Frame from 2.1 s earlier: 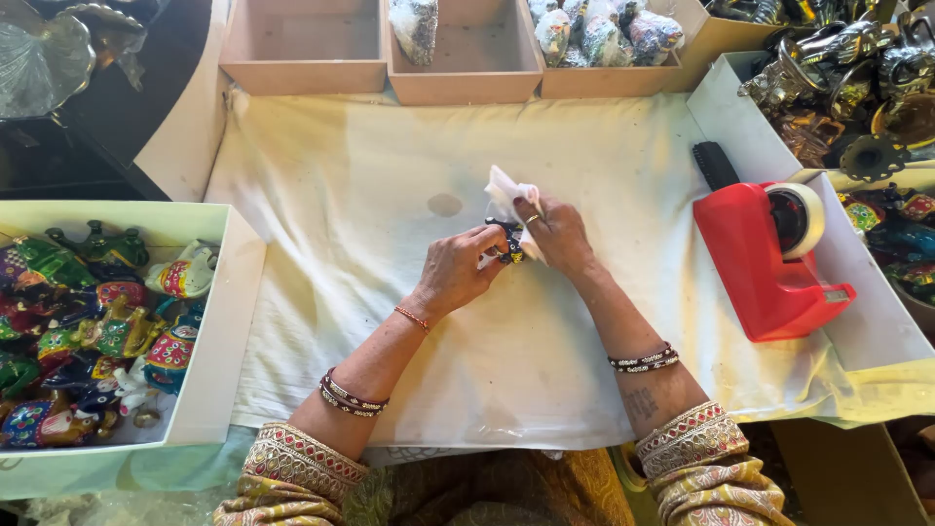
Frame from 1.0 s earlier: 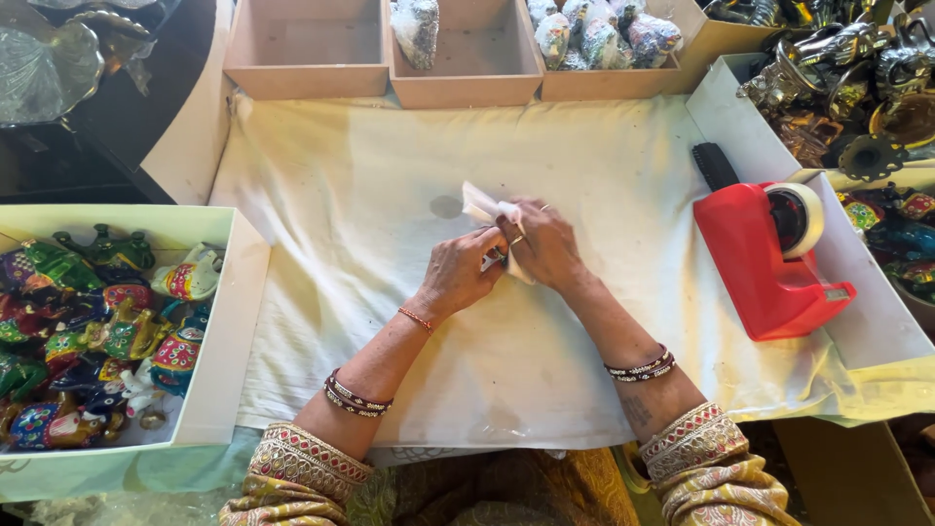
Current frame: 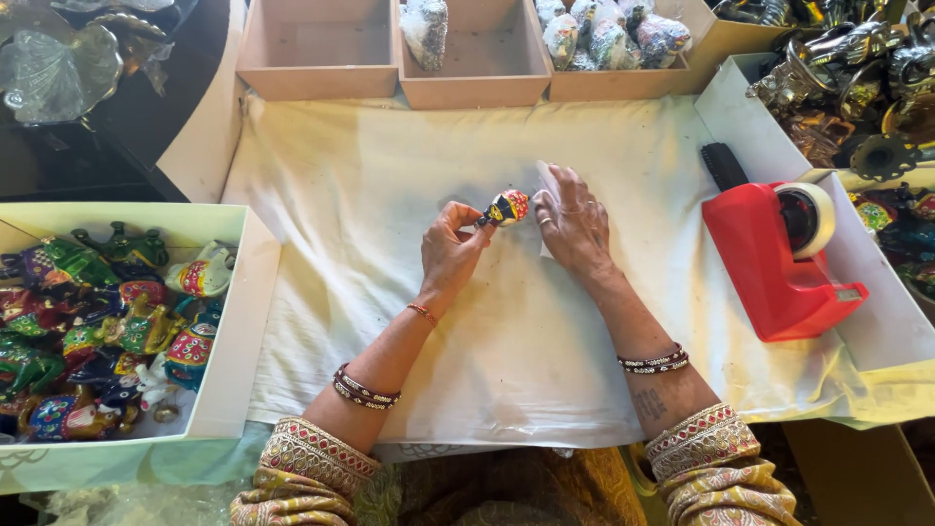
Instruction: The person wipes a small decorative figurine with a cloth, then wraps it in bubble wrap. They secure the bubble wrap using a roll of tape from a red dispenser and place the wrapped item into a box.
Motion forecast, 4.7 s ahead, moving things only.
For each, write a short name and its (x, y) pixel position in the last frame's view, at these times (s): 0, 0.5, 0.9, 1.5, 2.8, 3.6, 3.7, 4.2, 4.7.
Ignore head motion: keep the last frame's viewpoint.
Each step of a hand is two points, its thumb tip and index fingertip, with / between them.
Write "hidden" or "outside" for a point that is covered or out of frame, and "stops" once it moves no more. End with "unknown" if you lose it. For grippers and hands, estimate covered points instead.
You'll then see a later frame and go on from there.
pale pink wiping cloth: (548, 197) (584, 171) (609, 199) stops
left hand: (493, 222)/(480, 220) (492, 218)/(478, 217) (503, 230)/(487, 223) (490, 245)/(489, 215) (477, 214)/(471, 198) (502, 240)/(497, 240) (502, 230)/(497, 243) (503, 234)/(501, 230) (480, 410)/(489, 356)
right hand: (539, 205)/(554, 163) (591, 199)/(584, 180) (512, 216)/(520, 188) (509, 226)/(512, 186) (510, 218)/(514, 210) (456, 309)/(457, 288) (459, 304)/(457, 284) (464, 298)/(465, 277) (467, 277)/(461, 251)

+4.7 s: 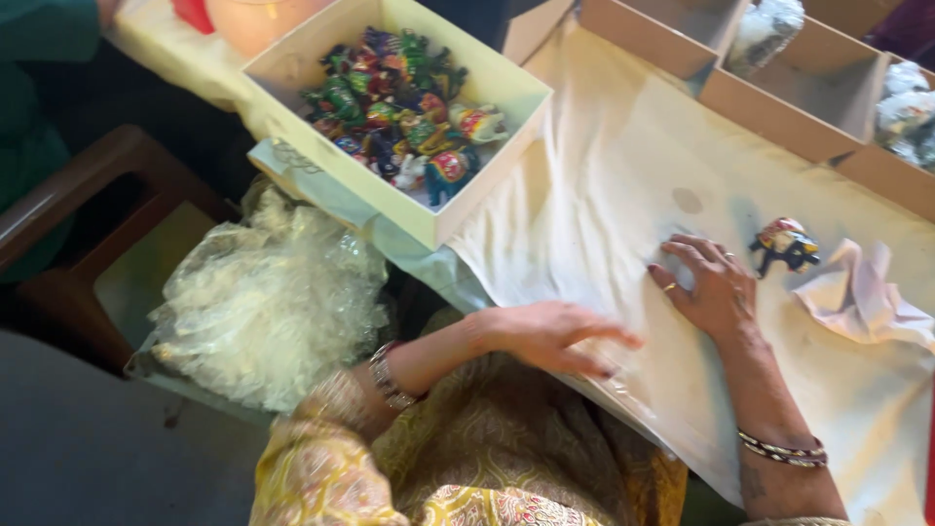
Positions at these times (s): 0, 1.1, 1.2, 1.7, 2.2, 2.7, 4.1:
left hand: (607, 376)/(639, 343) (402, 259)/(375, 231) (368, 244)/(358, 226) (332, 248)/(318, 231) (396, 274)/(391, 263) (386, 269)/(393, 266) (411, 343)/(413, 327)
right hand: (654, 271)/(664, 248) (686, 253)/(693, 243) (687, 253)/(693, 245) (689, 254)/(695, 246) (689, 254)/(692, 246) (691, 254)/(695, 247) (699, 242)/(701, 239)

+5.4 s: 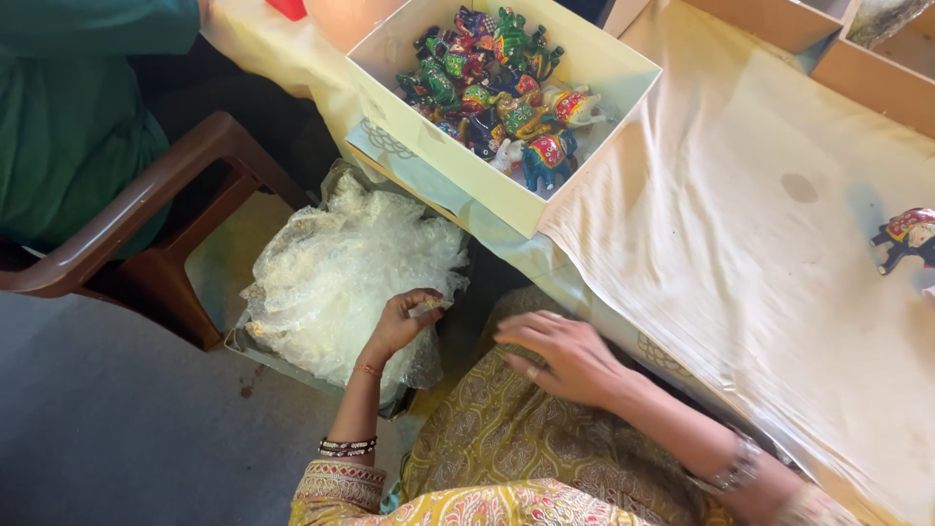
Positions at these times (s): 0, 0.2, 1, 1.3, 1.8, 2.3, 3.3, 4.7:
clear bubble wrap sheet: (427, 316) (429, 315) (445, 319) (453, 324) (472, 338) (575, 375) (689, 291) (746, 257)
left hand: (438, 312)/(440, 303) (439, 316)/(441, 310) (401, 313)/(412, 294) (395, 306)/(407, 289) (396, 308)/(403, 288) (388, 312)/(394, 295) (684, 271)/(691, 247) (760, 194)/(760, 195)
right hand: (510, 362)/(502, 338) (470, 334)/(468, 320) (468, 359)/(465, 346) (484, 367)/(480, 359) (538, 392)/(525, 383) (738, 395)/(714, 382) (783, 268)/(790, 248) (837, 273)/(818, 283)

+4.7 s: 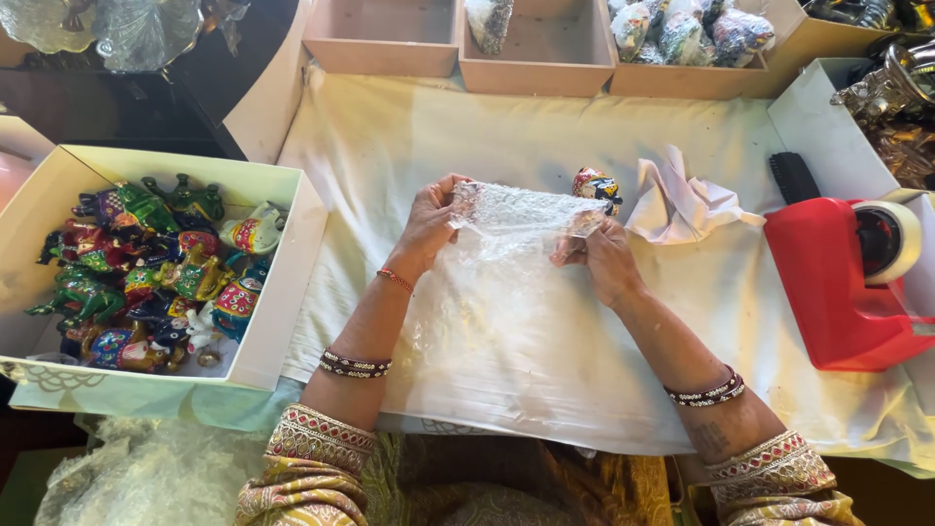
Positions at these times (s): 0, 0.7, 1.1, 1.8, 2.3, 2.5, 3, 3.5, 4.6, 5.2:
clear bubble wrap sheet: (504, 248) (504, 241) (507, 267) (508, 271) (495, 269) (485, 273) (488, 254) (507, 261) stops
left hand: (477, 194)/(480, 193) (460, 180)/(464, 183) (429, 188)/(420, 166) (533, 304)/(518, 205) (516, 223)/(512, 199) (534, 256)/(554, 220) (525, 226)/(522, 217) (531, 240)/(525, 237) (531, 237)/(531, 241) (540, 240)/(534, 236)
right hand: (576, 221)/(569, 237) (568, 226)/(560, 227) (564, 231)/(563, 224) (559, 240)/(550, 228) (553, 245)/(542, 236) (549, 255)/(538, 247) (550, 248)/(549, 239) (563, 247)/(555, 237) (558, 252)/(552, 239) (556, 253)/(550, 231)

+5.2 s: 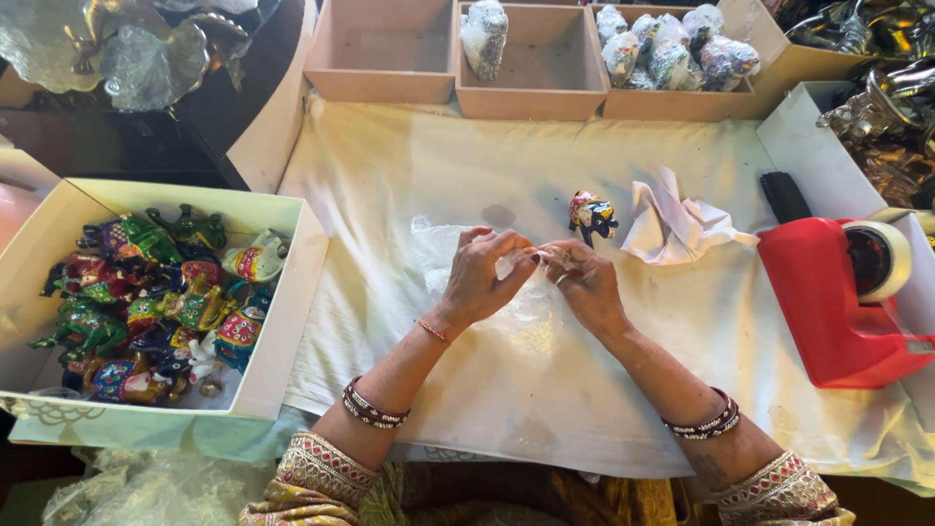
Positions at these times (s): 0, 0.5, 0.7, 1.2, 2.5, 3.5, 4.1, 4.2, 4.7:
clear bubble wrap sheet: (494, 278) (491, 287) (492, 291) (504, 293) (508, 291) (509, 290) (508, 289) (508, 286) (515, 268)
left hand: (534, 258)/(527, 254) (531, 253)/(528, 250) (529, 252)/(527, 248) (532, 260)/(529, 259) (533, 257)/(536, 261) (536, 265)/(527, 256) (520, 245)/(523, 247) (510, 235)/(513, 239) (492, 217)/(477, 232)
right hand: (550, 269)/(544, 248) (551, 262)/(553, 254) (551, 268)/(548, 250) (542, 268)/(548, 258) (546, 267)/(545, 252) (542, 258)/(544, 250) (551, 247)/(549, 252) (557, 241)/(553, 249) (578, 223)/(567, 238)

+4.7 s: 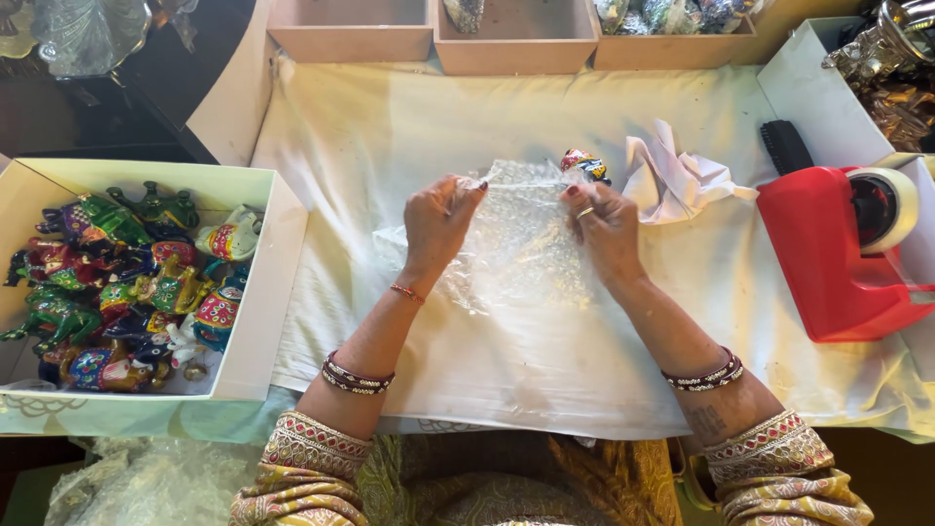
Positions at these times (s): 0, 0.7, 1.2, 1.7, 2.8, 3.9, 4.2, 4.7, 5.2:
small dark painted elephant figurine: (584, 167) (585, 175) (693, 156) (681, 154) stops
pale pink wiping cloth: (673, 178) (673, 178) (753, 181) (717, 180) stops
clear bubble wrap sheet: (508, 238) (463, 209) (457, 229) (463, 235) (520, 197) (494, 229) (492, 225) (492, 226) (496, 213)
left hand: (482, 185)/(466, 202) (488, 201)/(467, 169) (503, 213)/(510, 189) (495, 220)/(512, 207) (510, 254)/(521, 224) (530, 278)/(524, 218) (518, 268)/(500, 201) (458, 208)/(434, 170) (518, 227)/(512, 231)
right hand: (573, 188)/(562, 204) (586, 193)/(591, 153) (689, 169)/(704, 141) (609, 167)/(644, 123) (623, 199)/(603, 173) (506, 257)/(519, 194) (517, 250)/(524, 197) (541, 218)/(562, 171) (485, 291)/(481, 269)

